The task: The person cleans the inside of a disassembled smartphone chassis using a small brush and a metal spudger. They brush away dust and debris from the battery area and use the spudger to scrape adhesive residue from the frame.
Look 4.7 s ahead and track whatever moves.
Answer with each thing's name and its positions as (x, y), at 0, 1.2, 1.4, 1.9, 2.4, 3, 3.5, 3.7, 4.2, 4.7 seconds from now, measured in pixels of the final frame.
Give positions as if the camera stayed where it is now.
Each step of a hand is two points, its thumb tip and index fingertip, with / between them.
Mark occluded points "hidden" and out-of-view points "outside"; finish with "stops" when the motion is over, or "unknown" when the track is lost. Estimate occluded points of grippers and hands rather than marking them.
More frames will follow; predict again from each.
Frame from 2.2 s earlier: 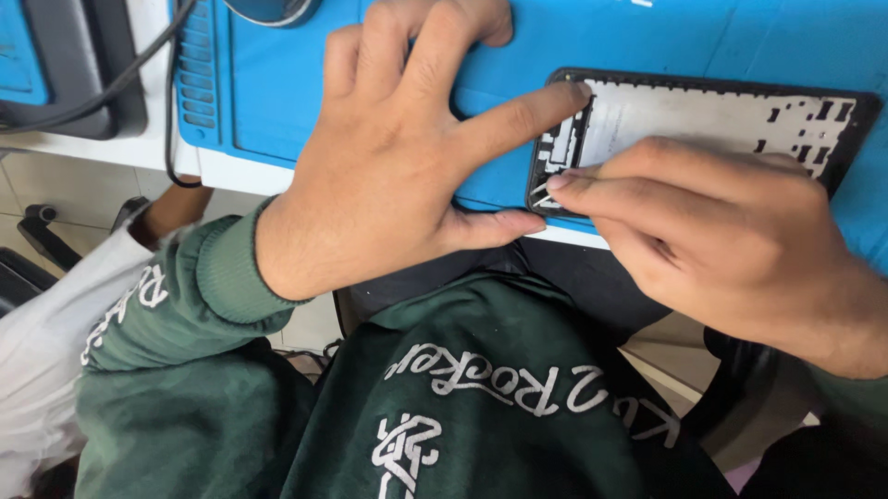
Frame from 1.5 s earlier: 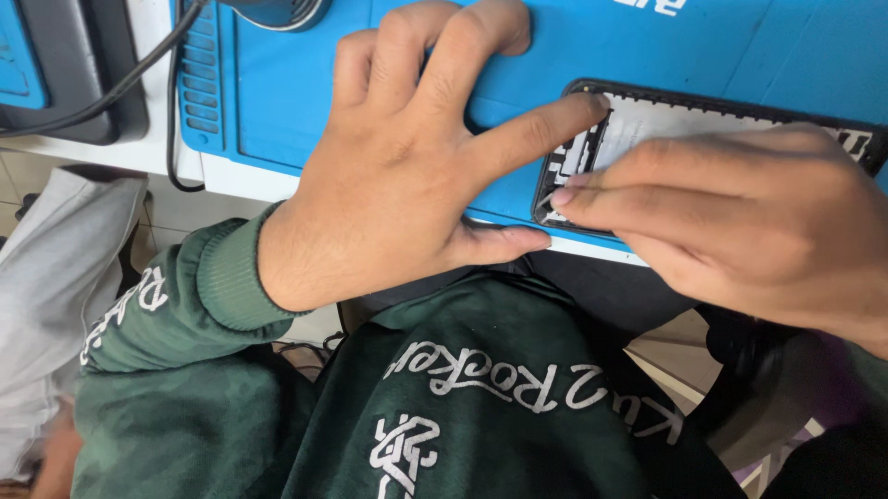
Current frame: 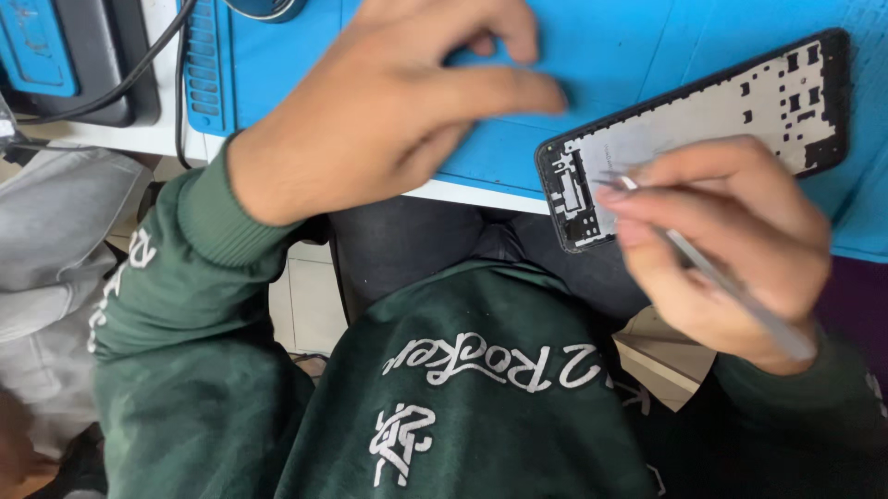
black smartphone chassis with silver plate: (694, 136) (682, 137) (680, 134) (685, 126) (676, 124) (674, 144) (668, 134) stops
curved-tip metal tweezers: (710, 270) (624, 243) (621, 238) (640, 224) (636, 220) (654, 277) (634, 263) (646, 303) (650, 266) (653, 272)
left hand: (458, 108)/(534, 106) (511, 156)/(540, 156) (506, 157)/(540, 154) (517, 158)/(542, 148) (521, 157)/(540, 150) (521, 158)/(544, 153) (520, 158)/(544, 147) (522, 157)/(550, 143) (521, 157)/(540, 147) (520, 158)/(542, 147)
right hand: (622, 218)/(621, 198) (552, 200)/(574, 187) (550, 195)/(572, 182) (556, 189)/(578, 175) (556, 194)/(585, 186) (552, 230)/(590, 226) (549, 238)/(574, 225) (555, 257)/(571, 244) (573, 246)/(604, 234) (572, 256)/(599, 245)

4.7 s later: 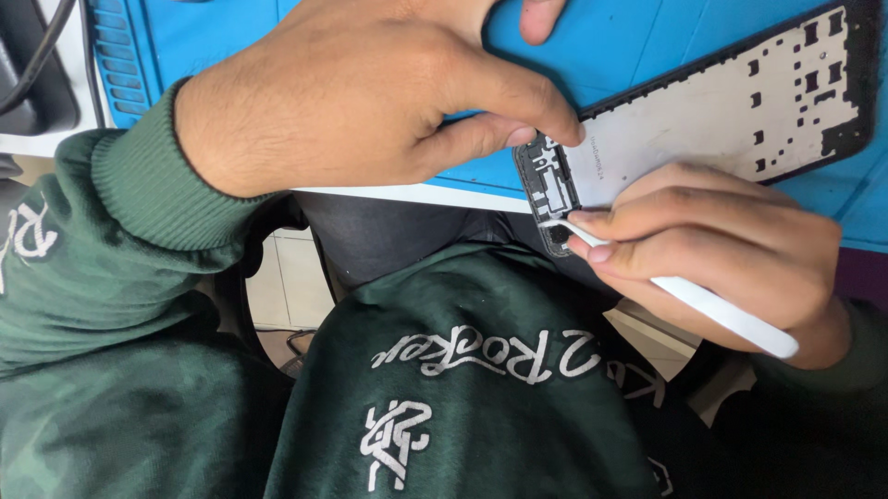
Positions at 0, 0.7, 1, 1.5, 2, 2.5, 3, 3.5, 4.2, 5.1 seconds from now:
black smartphone chassis with silver plate: (694, 128) (695, 128) (692, 130) (690, 133) (697, 131) (721, 119) stops
curved-tip metal tweezers: (674, 284) (679, 281) (690, 289) (730, 277) (681, 258) (651, 255) (619, 253) (642, 251) stops
left hand: (528, 155)/(554, 142) (530, 155)/(552, 145) (529, 156)/(553, 145) (521, 158)/(546, 147) (505, 136)/(569, 121) (505, 203)/(559, 121) (506, 203)/(554, 124) (512, 204)/(557, 123) stops
right hand: (582, 262)/(614, 253) (581, 279)/(605, 259) (585, 298)/(599, 268) (636, 297)/(650, 280) (582, 212)/(668, 197) (591, 193)/(652, 215) (559, 193)/(620, 208) (587, 194)/(644, 218) (573, 201)/(637, 208) (562, 187)/(630, 208)

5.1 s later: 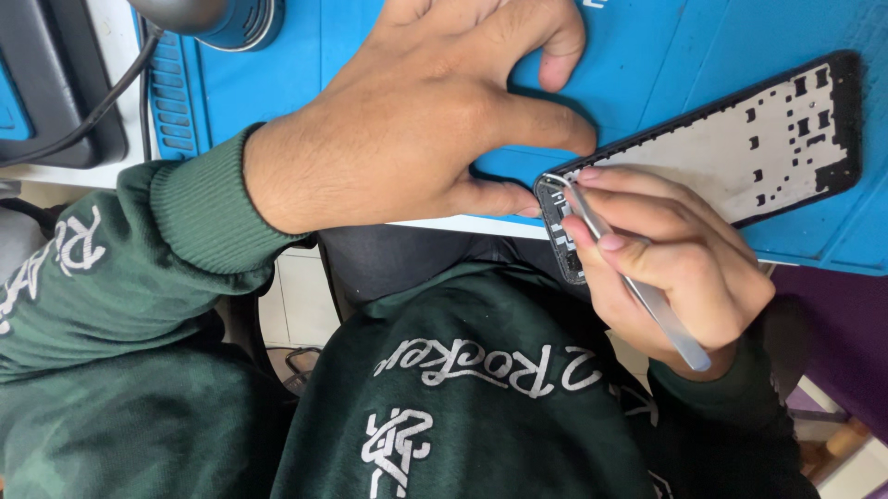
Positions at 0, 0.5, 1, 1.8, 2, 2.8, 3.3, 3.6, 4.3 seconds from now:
black smartphone chassis with silver plate: (699, 164) (703, 166) (695, 164) (689, 160) (691, 157) (688, 161) (691, 166) (686, 169) (683, 175)
curved-tip metal tweezers: (633, 274) (631, 273) (642, 270) (676, 313) (676, 312) (685, 306) (722, 298) (646, 283) (620, 278)
left hand: (514, 230)/(557, 162) (516, 232)/(559, 163) (514, 233)/(560, 159) (513, 225)/(557, 187) (515, 226)/(555, 185) (517, 218)/(553, 179) (514, 220)/(553, 183) (504, 229)/(551, 182) (508, 227)/(558, 167)
right hand: (559, 217)/(621, 240) (559, 211)/(624, 244) (560, 219)/(620, 236) (576, 270)/(638, 277) (587, 277)/(643, 286) (601, 291)/(646, 291) (615, 292)/(613, 271) (558, 235)/(606, 230) (554, 219)/(605, 241)

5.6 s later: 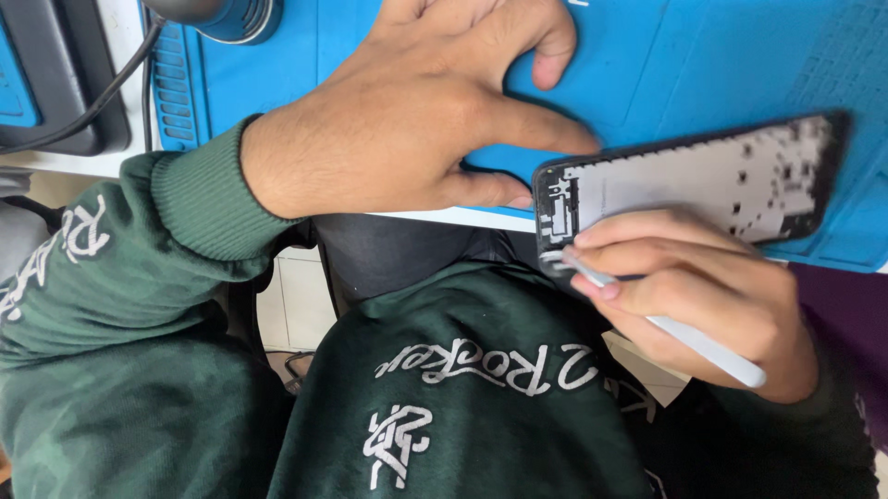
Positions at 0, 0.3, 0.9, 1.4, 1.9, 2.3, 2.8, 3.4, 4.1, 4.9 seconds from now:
black smartphone chassis with silver plate: (690, 191) (676, 167) (735, 170) (735, 170) (652, 171) (422, 290) (345, 300) (329, 306) (334, 324) (303, 308)
curved-tip metal tweezers: (658, 320) (675, 257) (615, 357) outside hidden hidden hidden hidden hidden hidden
blue toothbrush: hidden hidden outside outside outside (697, 477) (504, 405) (547, 318) (513, 263) hidden
left hand: (505, 223)/(571, 162) (506, 197)/(566, 139) (505, 288)/(498, 276) (556, 241)/(582, 93) (598, 170)/outside (313, 163)/(454, 74) (235, 205)/(366, 115) (211, 218)/(336, 99) (210, 241)/(338, 97) (169, 229)/(287, 97)
right hand: (560, 280)/(617, 290) (584, 240)/(641, 233) (557, 343)/(613, 345) outside outside (764, 314)/(738, 319) (658, 258)/(623, 263) (673, 195)/(645, 206) (654, 165)/(623, 175) (662, 197)/(625, 200)

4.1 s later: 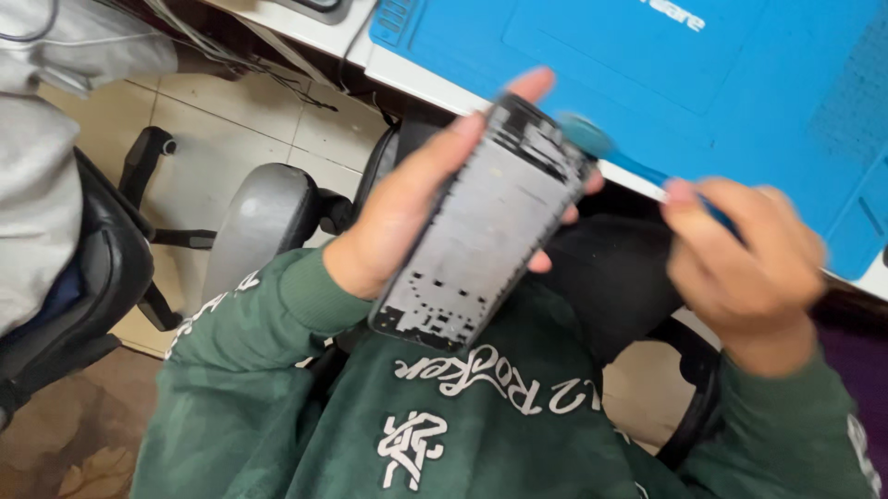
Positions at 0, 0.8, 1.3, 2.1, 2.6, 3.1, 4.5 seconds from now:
black smartphone chassis with silver plate: (484, 225) (469, 203) (462, 210) (474, 216) (468, 222) (469, 219) (483, 228)
blue toothbrush: (669, 184) (799, 157) (706, 204) (692, 221) (712, 230) (730, 188) (690, 174)
left hand: (476, 112)/(554, 76) (449, 98)/(529, 62) (444, 103)/(525, 71) (451, 112)/(528, 72) (432, 111)/(512, 72) (438, 117)/(517, 75) (453, 120)/(542, 98)
right hand: (715, 212)/(698, 206) (739, 208)/(717, 200) (729, 238)/(699, 215) (710, 215)/(683, 201) (741, 234)/(713, 222) (743, 226)/(710, 213) (707, 204)/(691, 209)

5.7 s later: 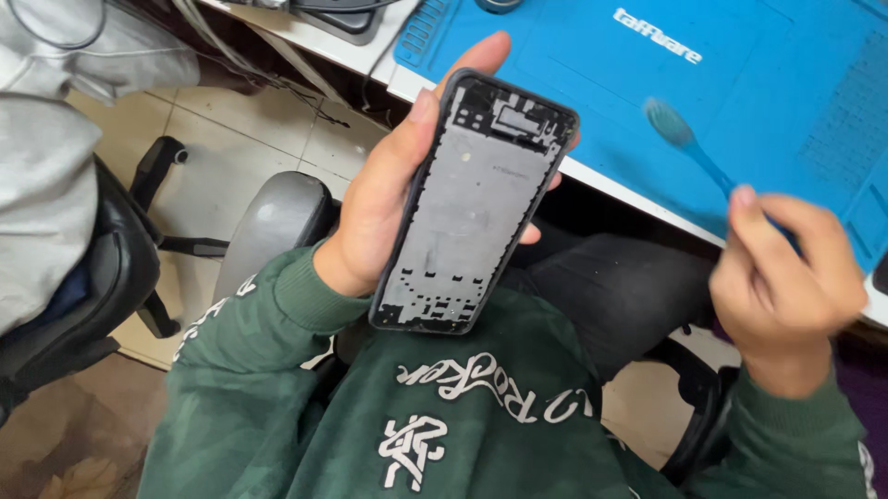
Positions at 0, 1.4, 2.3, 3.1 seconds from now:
black smartphone chassis with silver plate: (473, 202) (474, 209) (489, 229) (487, 227)
blue toothbrush: (730, 187) (736, 162) (726, 156) (662, 196)
left hand: (426, 105)/(505, 49) (453, 97)/(531, 71) (466, 119)/(545, 91) (474, 112)/(555, 106)
right hand: (739, 217)/(725, 202) (762, 222)/(736, 204) (664, 197)/(662, 165) (678, 196)/(683, 192)

